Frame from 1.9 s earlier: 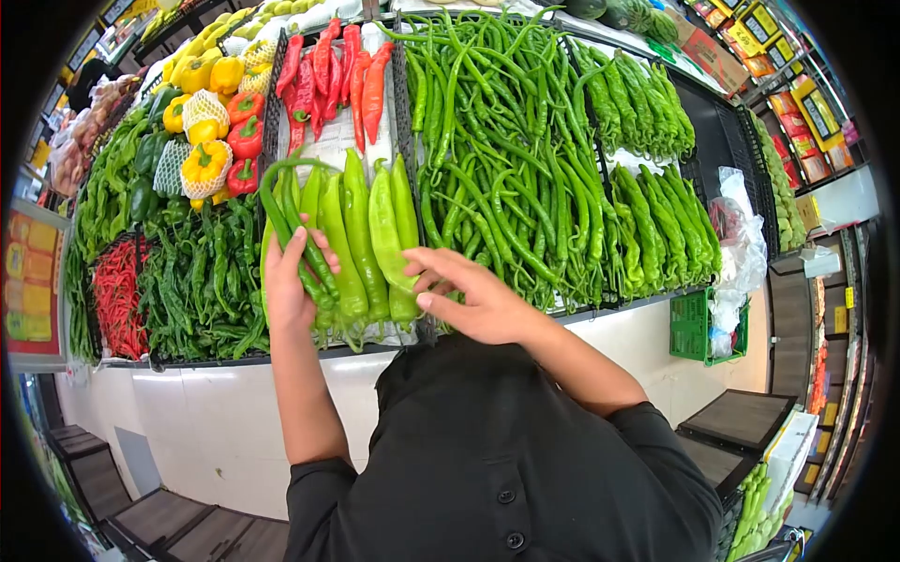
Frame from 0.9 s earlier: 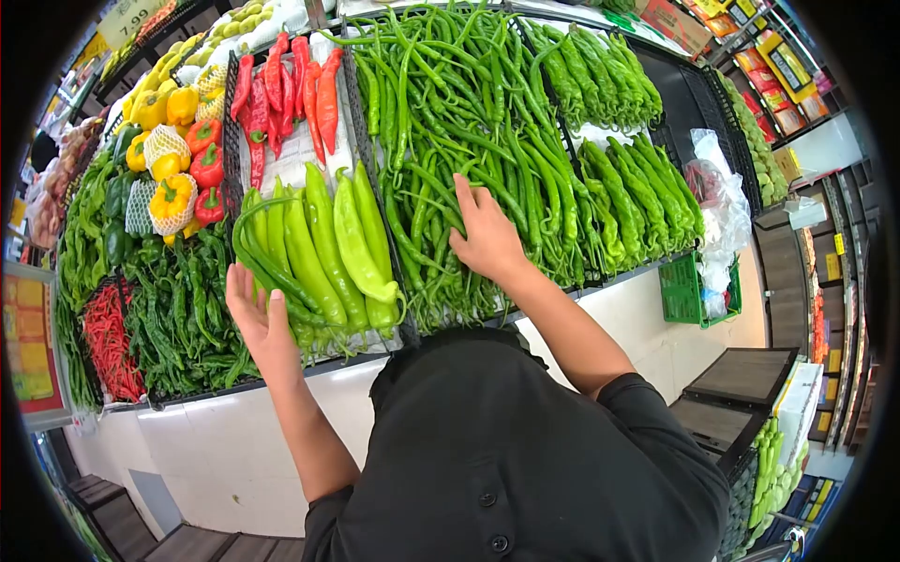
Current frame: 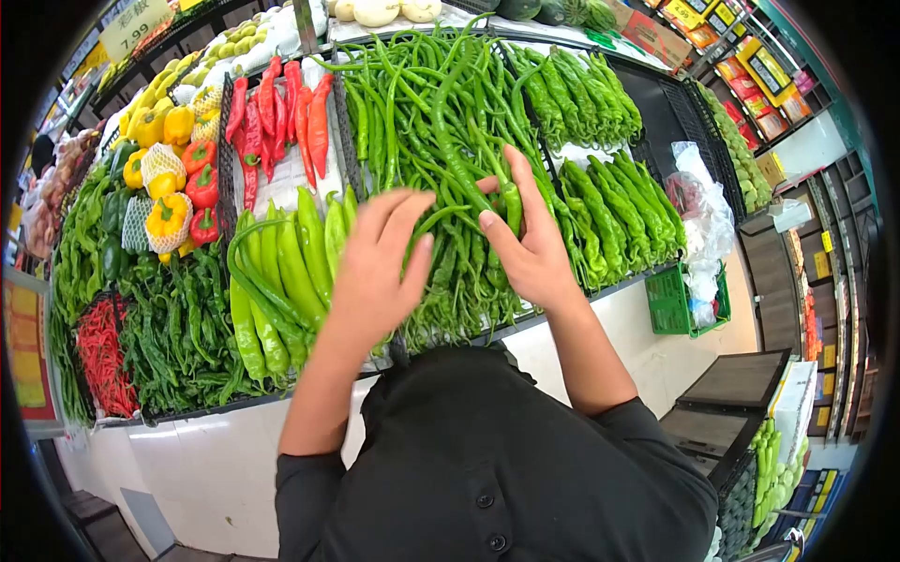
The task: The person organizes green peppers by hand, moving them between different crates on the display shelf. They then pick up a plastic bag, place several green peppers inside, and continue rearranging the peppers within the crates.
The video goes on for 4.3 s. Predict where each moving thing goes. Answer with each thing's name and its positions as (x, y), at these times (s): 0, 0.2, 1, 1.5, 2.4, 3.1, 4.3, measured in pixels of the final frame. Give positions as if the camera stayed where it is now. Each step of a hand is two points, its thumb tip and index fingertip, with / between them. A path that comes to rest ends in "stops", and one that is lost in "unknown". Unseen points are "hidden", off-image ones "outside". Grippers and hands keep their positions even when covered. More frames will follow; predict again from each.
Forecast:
handful of curly green peppers: (471, 183) (469, 197) (479, 198) (398, 217) (282, 281) (307, 271) (279, 275)
left hand: (425, 241)/(433, 199) (429, 230)/(456, 208) (441, 250)/(431, 232) (435, 292)/(416, 226) (262, 278)/(293, 254) (303, 293)/(316, 280) (359, 273)/(357, 267)
right hand: (486, 220)/(511, 151) (470, 239)/(475, 161) (486, 207)/(475, 167) (399, 276)/(400, 185) (342, 347)/(314, 302) (433, 233)/(439, 191) (432, 224)/(419, 200)

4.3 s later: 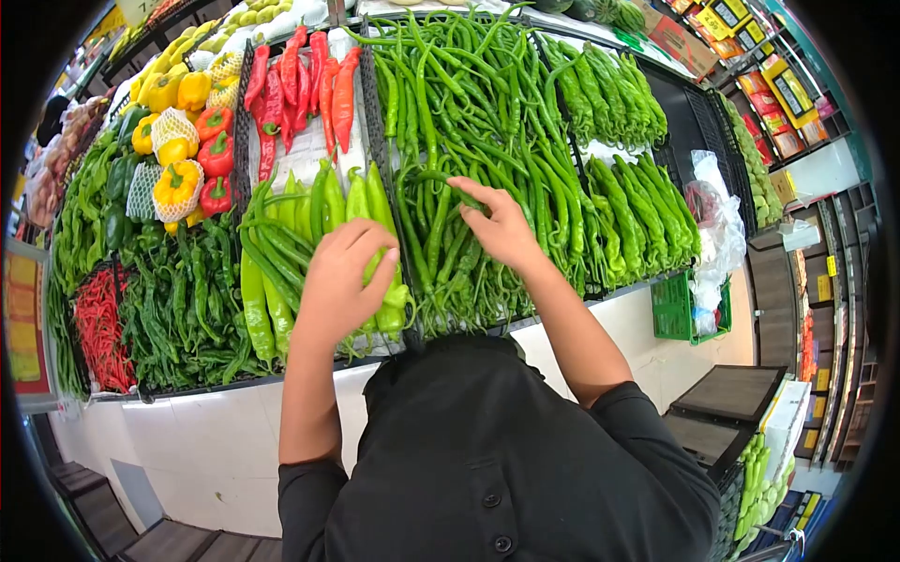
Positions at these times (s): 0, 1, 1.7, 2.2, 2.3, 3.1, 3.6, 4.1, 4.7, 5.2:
arched dark green pepper: (439, 178) (466, 176) (568, 90) (339, 177) (310, 187) (308, 199) hidden hidden hidden hidden
wavy light green pepper: hidden (459, 188) (460, 142) (280, 155) (256, 167) (274, 230) hidden hidden hidden hidden
large bunch of long green peppers: hidden hidden hidden hidden hidden hidden hidden hidden (583, 203) (573, 178)
left hand: (392, 256)/(389, 248) (454, 219)/(448, 188) (473, 184)/(470, 171) (314, 161)/(304, 136) (280, 175)/(260, 158) (277, 254)/(243, 225) (316, 272)/(299, 237) (348, 260)/(342, 234) (535, 242)/(531, 214) (550, 207)/(525, 189)
right hand: (464, 209)/(452, 183) (477, 230)/(476, 216) (548, 181)/(576, 128) (354, 243)/(351, 157) (315, 246)/(320, 167) (339, 243)/(329, 211) (335, 251)/(330, 231) (419, 259)/(417, 216) (609, 224)/(621, 197) (557, 212)/(577, 169)

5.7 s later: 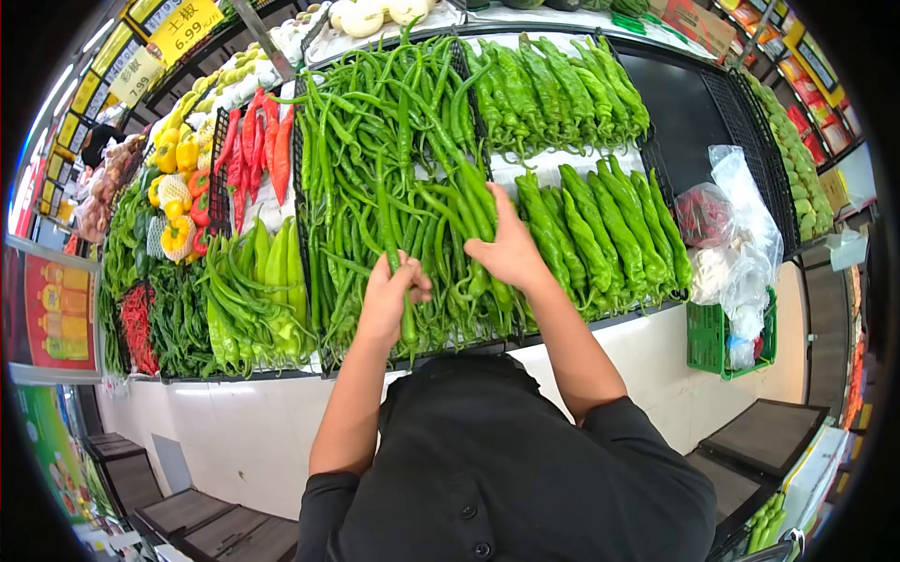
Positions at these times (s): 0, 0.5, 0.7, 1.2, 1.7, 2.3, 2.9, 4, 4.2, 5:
large bunch of long green peppers: (471, 201) (456, 184) (473, 178) (417, 204) (231, 271) (236, 273) stops
small bunch of long green peppers: hidden hidden hidden hidden hidden hidden (459, 225) (486, 215) (481, 214) (480, 254)
left hand: (413, 262)/(409, 261) (451, 215)/(431, 218) (467, 208)/(451, 200) (472, 267)/(435, 213) (247, 288)/(216, 267) (227, 289)/(209, 268) (241, 287)/(227, 254) (420, 316)/(422, 290) (407, 328)/(411, 303) (371, 337)/(384, 317)
right hand: (471, 243)/(494, 183) (459, 216)/(490, 168) (473, 207)/(510, 153) (443, 284)/(451, 206) (279, 344)/(238, 264) (233, 318)/(236, 269) (461, 231)/(497, 191) (457, 246)/(479, 199) (457, 242)/(480, 190) (471, 283)/(518, 220)

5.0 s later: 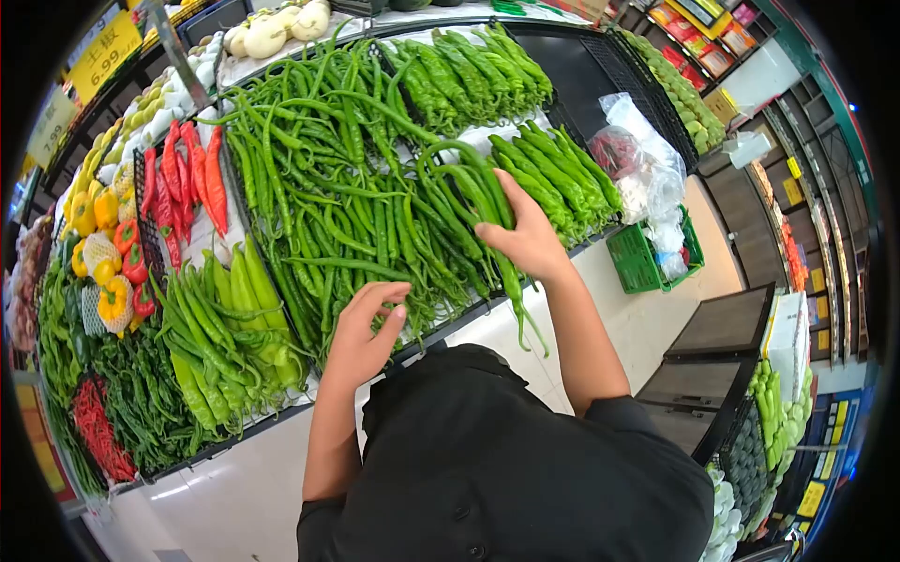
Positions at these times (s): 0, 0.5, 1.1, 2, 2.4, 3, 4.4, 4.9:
small bunch of long green peppers: (478, 204) (277, 270) (146, 387) (168, 337) (174, 332) stops
left hand: (400, 310)/(406, 286) (311, 282)/(324, 253) (131, 361)/(129, 350) (157, 320)/(144, 308) (169, 325)/(149, 319) (340, 267)/(308, 253) (302, 172)/(244, 172) (290, 168)/(244, 140)
right hand: (481, 228)/(500, 171) (343, 343)/(300, 268) (308, 372)/(259, 322) (312, 378)/(273, 340) (375, 248)/(366, 197) (395, 237)/(414, 191) (367, 141)/(391, 90) (366, 130)/(373, 76)

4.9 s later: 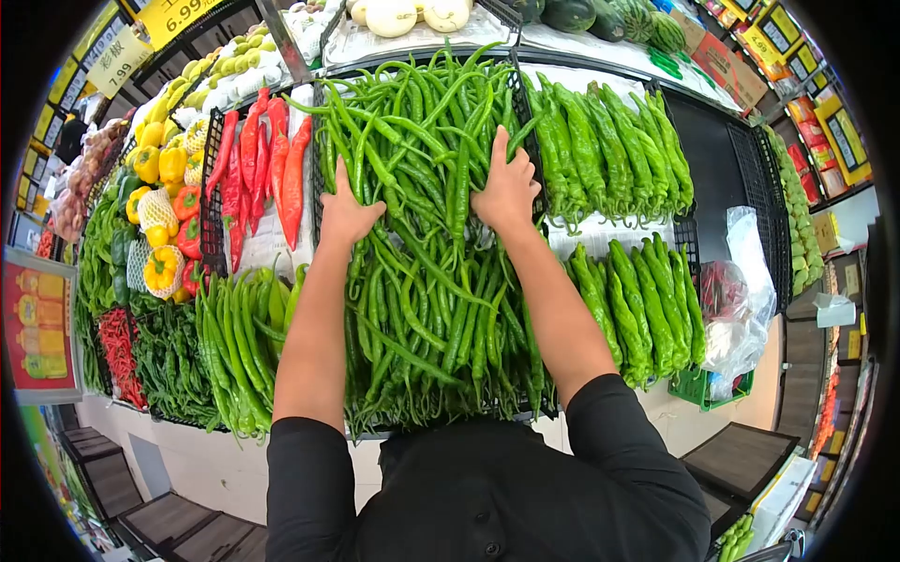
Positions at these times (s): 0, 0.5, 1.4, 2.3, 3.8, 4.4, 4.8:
slender straight green pepper: hidden hidden hidden (329, 355) (347, 195) hidden hidden
long curved green pepper: (439, 274) (439, 274) (448, 254) (458, 242) (397, 132) (414, 128) (414, 128)
left hand: (379, 207)/(333, 156) (374, 151)/(329, 107) (410, 253)/(424, 241) (355, 387)/(357, 371) (352, 153)/(347, 135) (329, 209)/(319, 198) (370, 249)/(346, 247)
right hand: (480, 195)/(507, 131) (471, 148)/(493, 89) (446, 237)/(469, 221) (484, 288)/(483, 257) (385, 167)/(398, 132) (433, 166)/(450, 119) (464, 241)/(473, 239)

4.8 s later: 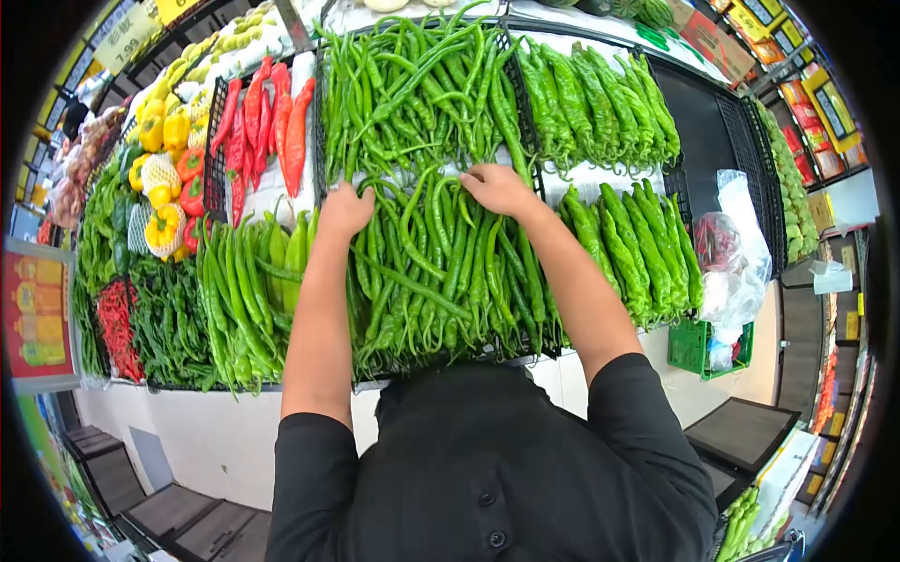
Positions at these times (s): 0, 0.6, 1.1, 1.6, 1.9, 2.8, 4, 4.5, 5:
thin bent green pepper: hidden hidden hidden hidden hidden hidden (498, 212) (482, 221) (431, 235)
left hand: (370, 190)/(347, 192) (383, 169)/(368, 170) (367, 157)/(353, 154) (376, 180)/(369, 178) (362, 150)/(358, 148) (363, 147)/(361, 147) (399, 130)/(387, 129) (441, 167)/(427, 185) (437, 167)/(423, 175)
right hand: (460, 176)/(469, 179) (413, 163)/(434, 166) (410, 147)/(432, 150) (416, 177)/(428, 175) (416, 172)/(426, 175) (389, 168)/(394, 159) (505, 161)/(520, 148) (487, 183)/(494, 173) (491, 230)/(489, 200)

